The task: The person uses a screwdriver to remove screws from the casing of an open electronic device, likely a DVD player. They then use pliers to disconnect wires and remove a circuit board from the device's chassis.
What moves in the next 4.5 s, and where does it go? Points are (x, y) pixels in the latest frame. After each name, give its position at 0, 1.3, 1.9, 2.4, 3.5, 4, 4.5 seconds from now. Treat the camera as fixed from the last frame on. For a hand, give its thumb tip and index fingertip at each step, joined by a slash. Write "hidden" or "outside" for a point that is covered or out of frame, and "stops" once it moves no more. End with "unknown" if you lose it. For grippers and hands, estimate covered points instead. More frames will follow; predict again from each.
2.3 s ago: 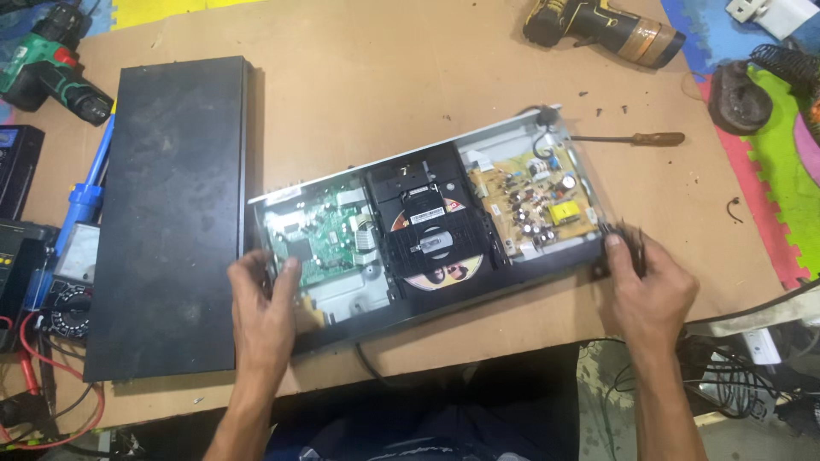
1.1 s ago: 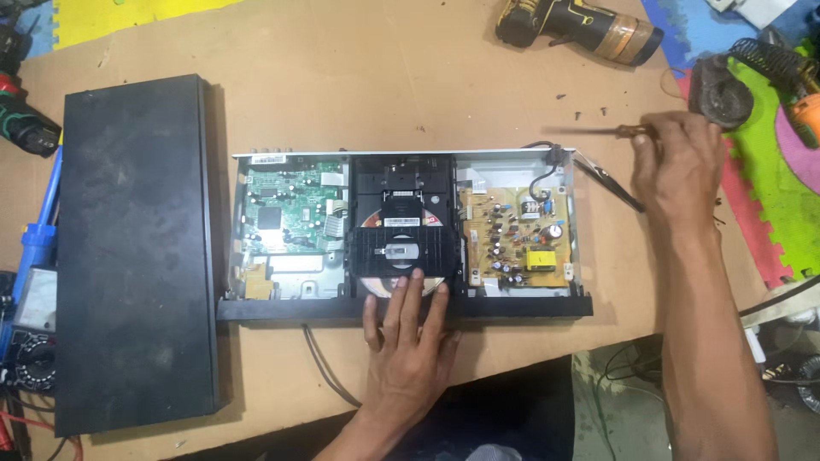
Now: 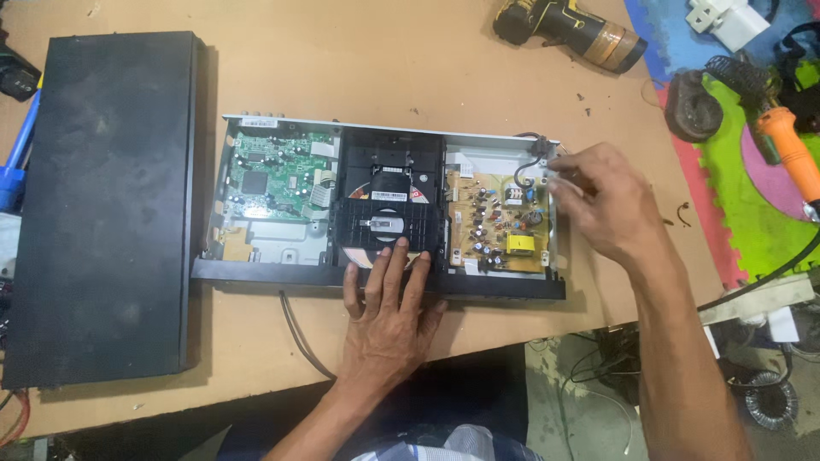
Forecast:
brown-handled screwdriver: (592, 187) (633, 200) (657, 223) (687, 251) (497, 243) (466, 233) (465, 243)
left hand: (441, 302)/(425, 255) (429, 297)/(424, 268) (435, 291)/(428, 264) (440, 223)/(440, 205) (425, 222)/(437, 203) (449, 267)/(466, 242) (458, 245)/(471, 236)
right hand: (553, 186)/(552, 169) (543, 183)/(543, 183) (570, 181)/(562, 163) (773, 236)/(724, 238) (496, 257)/(524, 234) (460, 248)/(498, 236) (482, 258)/(510, 258)

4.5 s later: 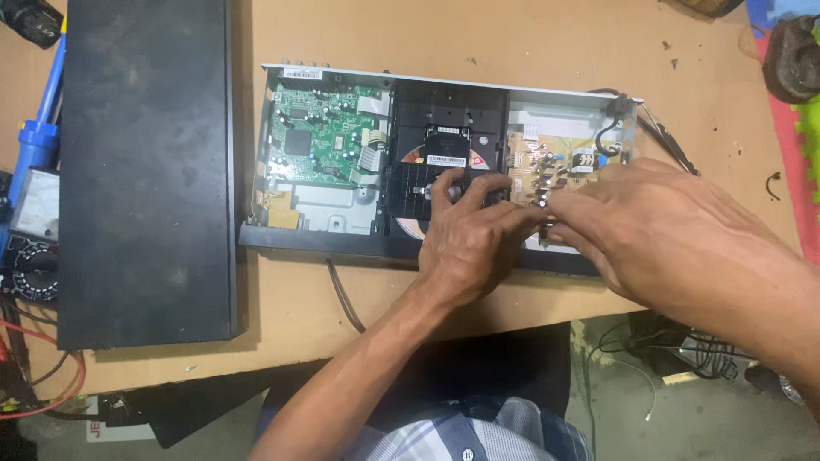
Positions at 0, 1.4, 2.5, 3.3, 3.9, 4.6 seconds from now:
brown-handled screwdriver: (553, 222) (675, 224) (704, 182) (679, 169) (684, 170) (753, 217)
left hand: (528, 219)/(546, 211) (505, 216)/(534, 197) (512, 241)/(527, 225) (518, 234)/(525, 218) (506, 211)/(524, 197) (517, 164)/(542, 158)
right hand: (562, 237)/(594, 237) (692, 219)/(690, 215) (703, 197)/(725, 191) (686, 191)/(691, 174) (692, 182)/(691, 177) (805, 219)/(810, 223)

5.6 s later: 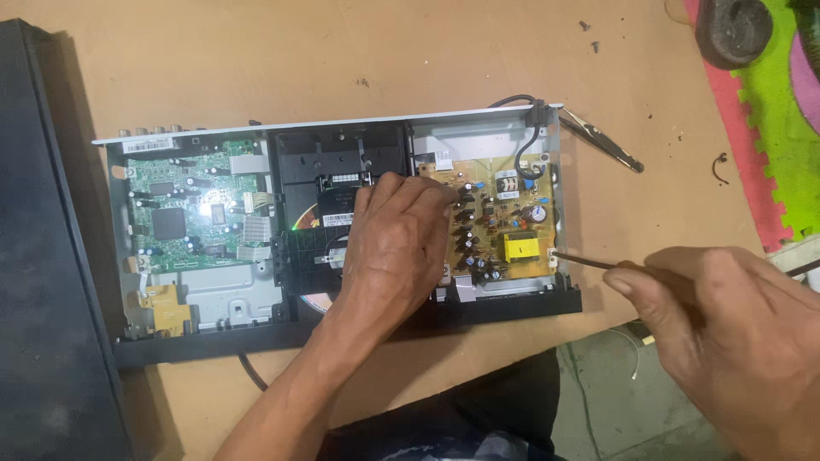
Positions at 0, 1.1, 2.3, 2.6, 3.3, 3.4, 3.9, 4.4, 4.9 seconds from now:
brown-handled screwdriver: (628, 269) (603, 251) (656, 286) (649, 280) (656, 282) (649, 281) (647, 283) (610, 266) (610, 260)
left hand: (435, 212)/(457, 196) (576, 272)/(583, 262) (570, 262)/(577, 275) (558, 266)/(570, 277) (589, 253)/(573, 268) (600, 259)/(568, 262) (581, 269)/(560, 285) (582, 268)/(586, 270) (596, 268)/(572, 271)
right hand: (619, 276)/(665, 269) (759, 240)/(693, 275) (735, 252)/(680, 315) (671, 288)/(711, 306) (721, 256)/(715, 310) (729, 240)/(681, 275) (726, 243)/(694, 289) (613, 271)/(653, 272) (612, 270)/(645, 263)

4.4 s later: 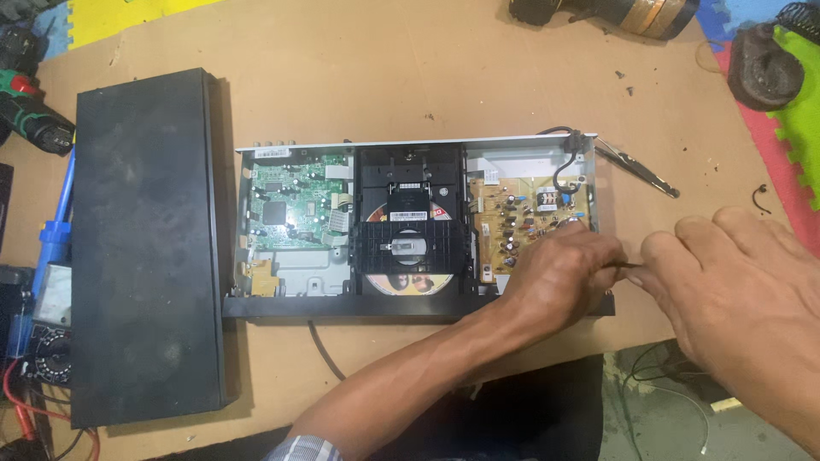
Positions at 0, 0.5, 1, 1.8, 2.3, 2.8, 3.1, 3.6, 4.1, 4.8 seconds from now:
brown-handled screwdriver: (635, 265) (637, 263) (630, 263) (639, 261) (642, 269) (758, 272) outside outside (671, 181) (643, 170)
left hand: (613, 272)/(615, 272) (625, 271)/(602, 270) (630, 270)/(604, 261) (576, 267)/(578, 269) (578, 261)/(581, 264) (582, 254)/(580, 259) (611, 225)/(597, 215) (559, 158)/(567, 153) (603, 170)/(615, 158) (607, 176)/(620, 162)
right hand: (638, 269)/(676, 271) (639, 271)/(671, 266) (631, 258)/(688, 259) (652, 270)/(669, 264) (646, 271)/(681, 274) (772, 266)/(781, 275) outside outside (695, 165)/(729, 152) (662, 158)/(692, 140)

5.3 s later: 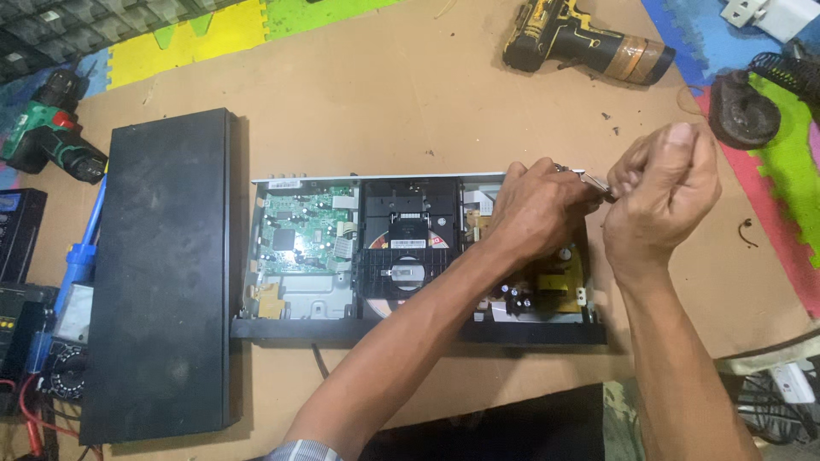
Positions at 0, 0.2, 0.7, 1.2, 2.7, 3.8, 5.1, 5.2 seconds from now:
brown-handled screwdriver: (612, 193) (607, 189) (599, 185) (600, 183) (605, 196) (584, 206) (592, 207) (597, 207)
left hand: (588, 200)/(596, 212) (572, 197)/(598, 204) (584, 204)/(600, 196) (586, 203)/(600, 197) (542, 177)/(538, 187) (552, 175)/(555, 145) (600, 212)/(583, 223) (602, 210)/(580, 220)
right hand: (680, 128)/(652, 164) (681, 116)/(645, 154) (674, 129)/(633, 163) (664, 113)/(635, 168) (616, 186)/(655, 211) (616, 201)/(626, 200) (625, 200)/(635, 217) (624, 192)/(653, 215)

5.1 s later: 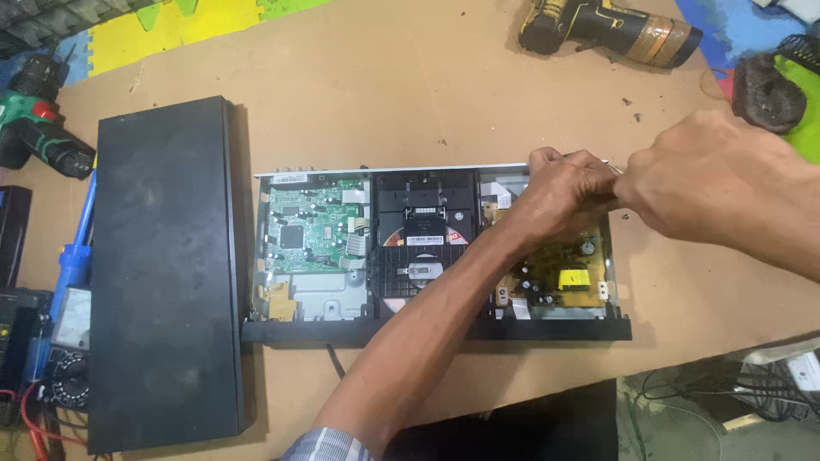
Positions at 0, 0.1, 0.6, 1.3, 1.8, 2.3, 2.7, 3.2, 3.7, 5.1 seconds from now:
brown-handled screwdriver: (618, 196) (624, 196) (641, 180) (643, 181) (636, 177) (642, 176) (649, 174) (640, 168) (630, 162) (723, 261)
left hand: (627, 201)/(610, 213) (630, 199)/(606, 210) (629, 201)/(642, 188) (641, 204)/(632, 194) (642, 203)/(643, 188) (643, 208)/(639, 188) (639, 200)/(647, 185) (655, 213)/(646, 192) (594, 211)/(613, 188) (618, 194)/(615, 190)
right hand: (655, 189)/(663, 207) (653, 180)/(684, 204) (647, 153)/(694, 143) (647, 179)/(673, 165) (682, 166)/(654, 174) (683, 178)/(659, 195) (696, 157)/(705, 163) (693, 183)/(623, 156) (674, 161)/(659, 162) (732, 269)/(748, 271)

